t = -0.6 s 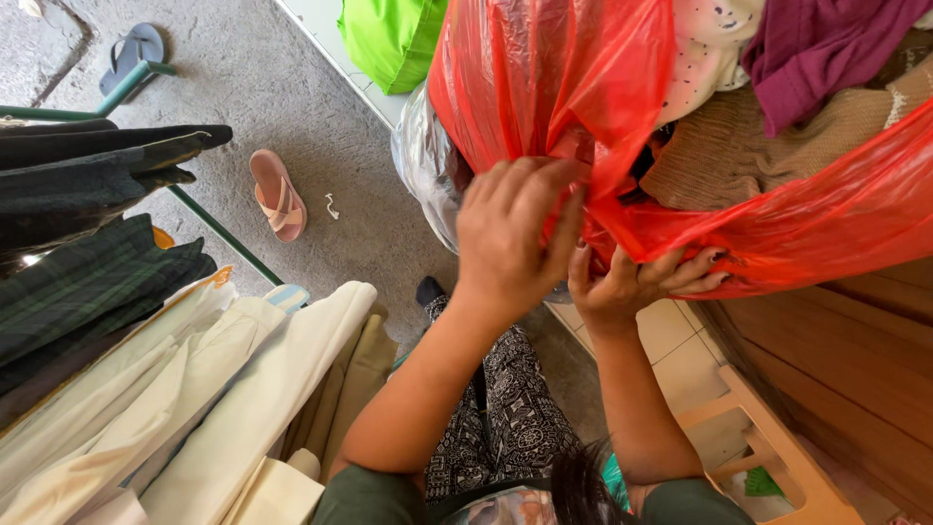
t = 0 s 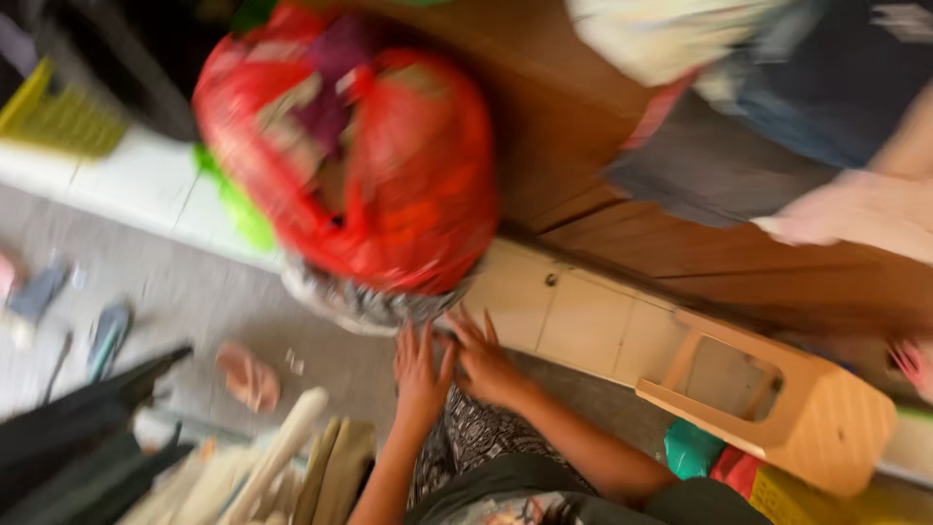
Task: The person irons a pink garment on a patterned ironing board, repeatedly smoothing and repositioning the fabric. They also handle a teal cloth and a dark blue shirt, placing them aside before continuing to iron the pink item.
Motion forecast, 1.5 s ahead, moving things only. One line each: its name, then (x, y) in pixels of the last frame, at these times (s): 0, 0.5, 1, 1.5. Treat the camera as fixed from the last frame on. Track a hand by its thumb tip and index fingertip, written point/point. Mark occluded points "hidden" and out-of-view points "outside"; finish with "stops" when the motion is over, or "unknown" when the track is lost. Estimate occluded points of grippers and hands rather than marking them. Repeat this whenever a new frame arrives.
left hand: (448, 350)/(420, 318) (633, 309)/(621, 263) outside (926, 95)/(923, 51)
right hand: (451, 365)/(437, 325) (771, 270)/(808, 232) outside outside

